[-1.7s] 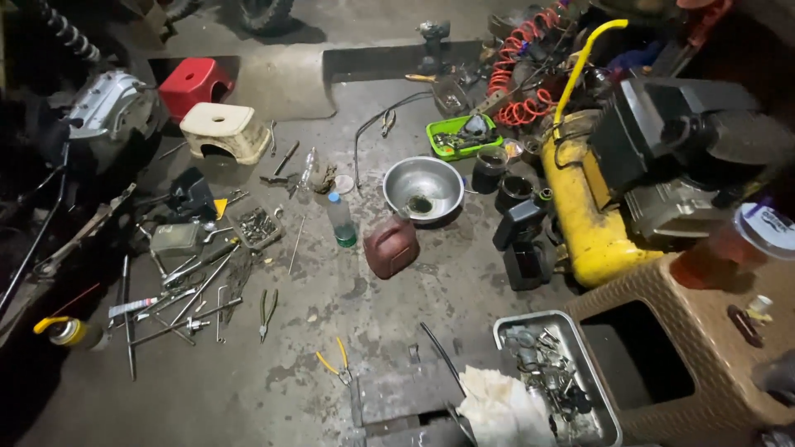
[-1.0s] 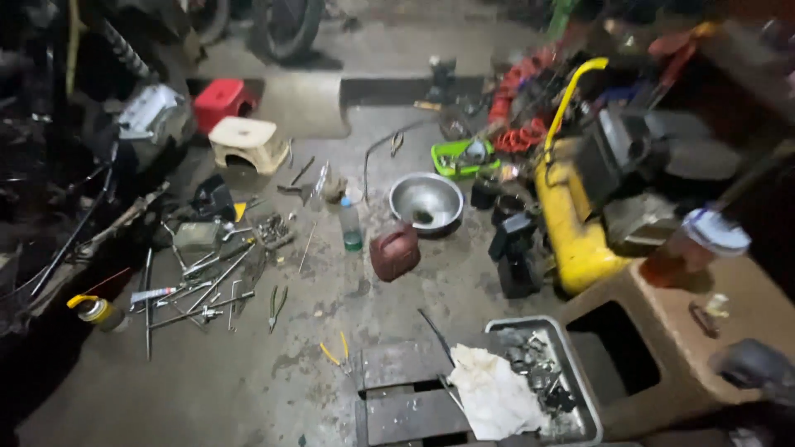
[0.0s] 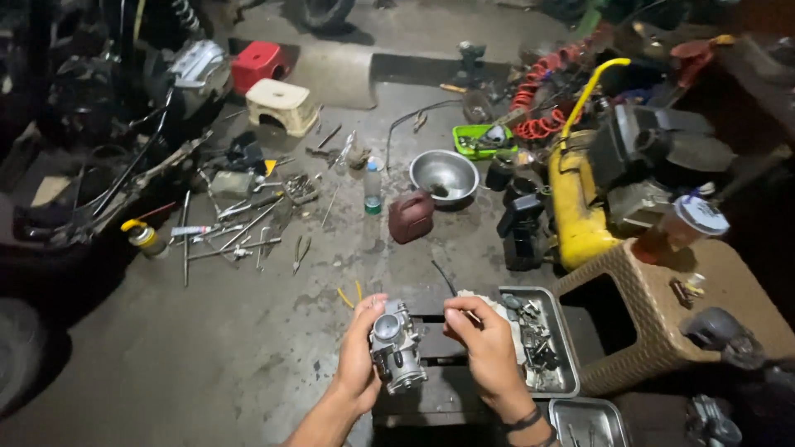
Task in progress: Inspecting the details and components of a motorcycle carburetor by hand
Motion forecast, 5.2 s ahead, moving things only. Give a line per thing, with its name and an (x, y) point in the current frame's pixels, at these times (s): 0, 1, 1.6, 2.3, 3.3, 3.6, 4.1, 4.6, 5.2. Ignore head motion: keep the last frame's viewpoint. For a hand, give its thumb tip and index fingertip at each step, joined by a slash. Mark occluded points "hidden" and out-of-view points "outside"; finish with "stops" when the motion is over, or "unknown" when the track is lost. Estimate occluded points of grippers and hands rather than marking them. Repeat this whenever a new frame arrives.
silver metal carburetor: (396, 346) (381, 353) (377, 358) (381, 356) (389, 364) stops
small thin screwdriver: (471, 318) (405, 323) (398, 329) (394, 329) (411, 333) (410, 335) (413, 337) stops
left hand: (381, 305)/(386, 300) (376, 315)/(379, 300) (367, 319)/(373, 306) (368, 317)/(372, 307) (379, 326)/(382, 316) stops
right hand: (449, 312)/(445, 308) (409, 330)/(405, 321) (410, 336)/(397, 333) (404, 339)/(395, 334) (408, 337)/(410, 331) (407, 343)/(414, 337) (410, 344)/(414, 338) (413, 342)/(415, 338) (414, 349)/(414, 342)

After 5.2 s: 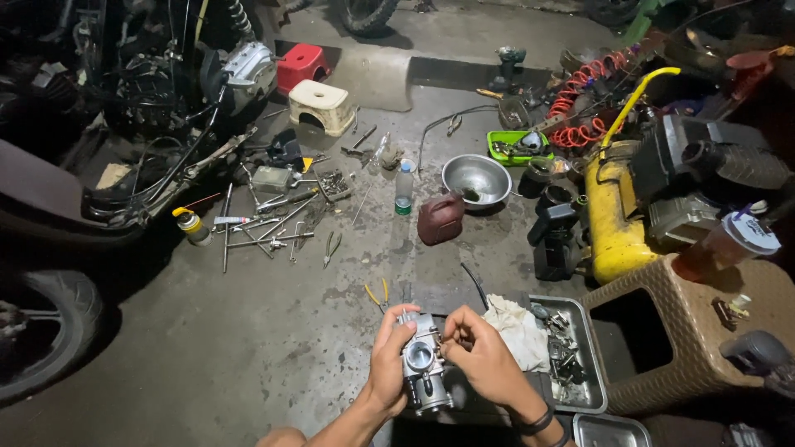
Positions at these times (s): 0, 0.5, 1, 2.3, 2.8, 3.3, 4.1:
small thin screwdriver: (446, 339) (449, 338) (449, 337) (442, 320) (442, 322) (443, 333) (442, 336)
right hand: (447, 346)/(447, 339) (444, 343)/(450, 338) (440, 341)/(449, 337) (452, 329)/(443, 321) (449, 329)/(440, 325) (437, 338)/(436, 342) (431, 340)/(439, 340)

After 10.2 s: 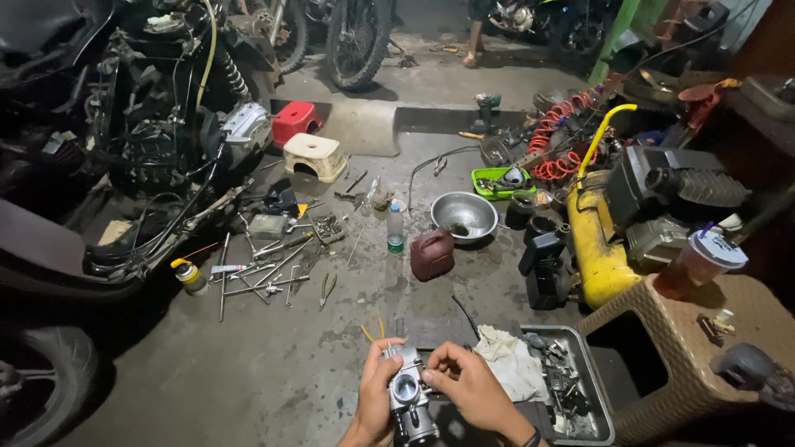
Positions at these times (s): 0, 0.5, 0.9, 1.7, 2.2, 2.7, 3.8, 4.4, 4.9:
silver metal carburetor: (407, 394) (411, 396) (413, 393) (411, 393) (412, 394) (413, 397) (411, 393) (414, 393) (425, 404)
small thin screwdriver: (432, 369) (436, 368) (436, 364) (436, 367) (436, 367) (435, 366) (435, 367) (435, 364) (503, 353)
left hand: (400, 358)/(404, 345) (403, 359)/(406, 347) (404, 360)/(406, 347) (405, 360)/(404, 346) (404, 360)/(404, 346) (403, 361)/(404, 347) (401, 359)/(402, 346) (404, 361)/(404, 347) (416, 365)/(418, 348)
right hand: (423, 372)/(430, 373) (426, 371)/(434, 373) (426, 367)/(431, 370) (426, 373)/(431, 373) (426, 370)/(432, 375) (426, 368)/(431, 371) (427, 369)/(430, 372) (427, 367)/(432, 371) (494, 352)/(495, 352)

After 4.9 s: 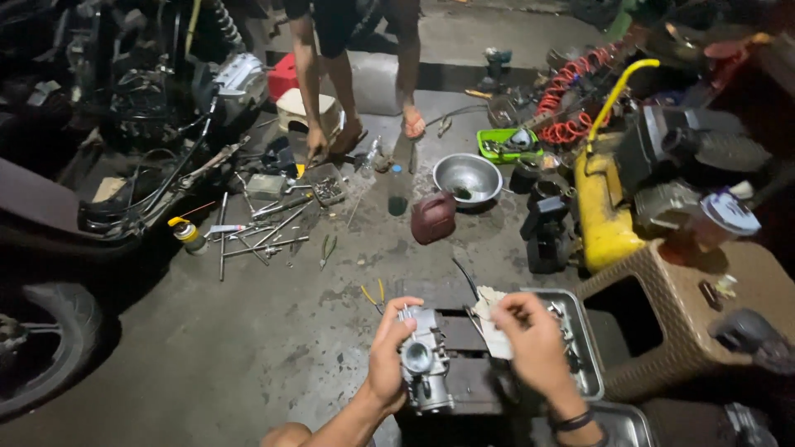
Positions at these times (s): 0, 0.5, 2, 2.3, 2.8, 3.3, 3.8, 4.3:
silver metal carburetor: (424, 360) (487, 376) (418, 368) (415, 360) (397, 362) (391, 368) (401, 377) (398, 376)
small thin screwdriver: (503, 313) (527, 336) (452, 322) (443, 335) (429, 366) (426, 370) (429, 374) (441, 368)
left hand: (416, 323)/(418, 307) (472, 334)/(483, 315) (400, 352)/(402, 325) (403, 353)/(400, 323) (403, 367)/(381, 328) (410, 384)/(371, 343) (424, 393)/(380, 355) (421, 395)/(379, 354)
right hand: (495, 312)/(496, 312) (539, 319)/(529, 306) (459, 321)/(452, 311) (447, 337)/(444, 330) (440, 366)/(437, 365) (438, 372)/(437, 369) (440, 376)/(437, 372) (441, 376)/(446, 371)

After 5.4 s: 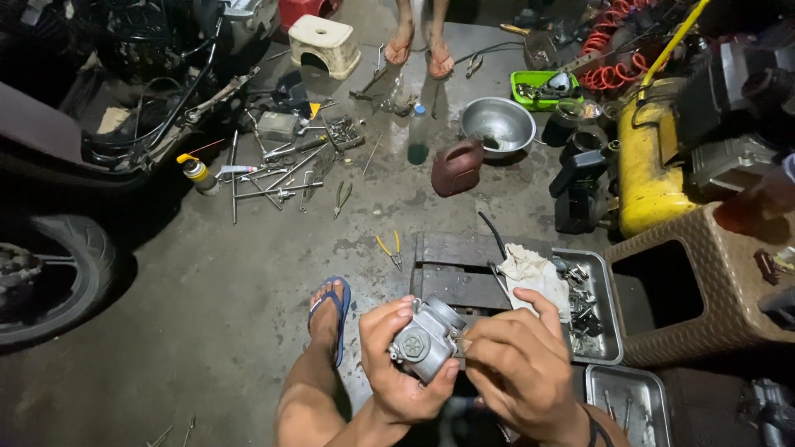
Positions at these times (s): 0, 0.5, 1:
silver metal carburetor: (426, 340) (420, 320) (427, 325)
small thin screwdriver: (461, 344) (480, 318) (468, 313)
left hand: (451, 363)/(405, 315) (410, 327)/(399, 280) (413, 305)/(409, 282)
right hand: (459, 357)/(472, 354) (491, 322)/(495, 317) (473, 320)/(475, 308)

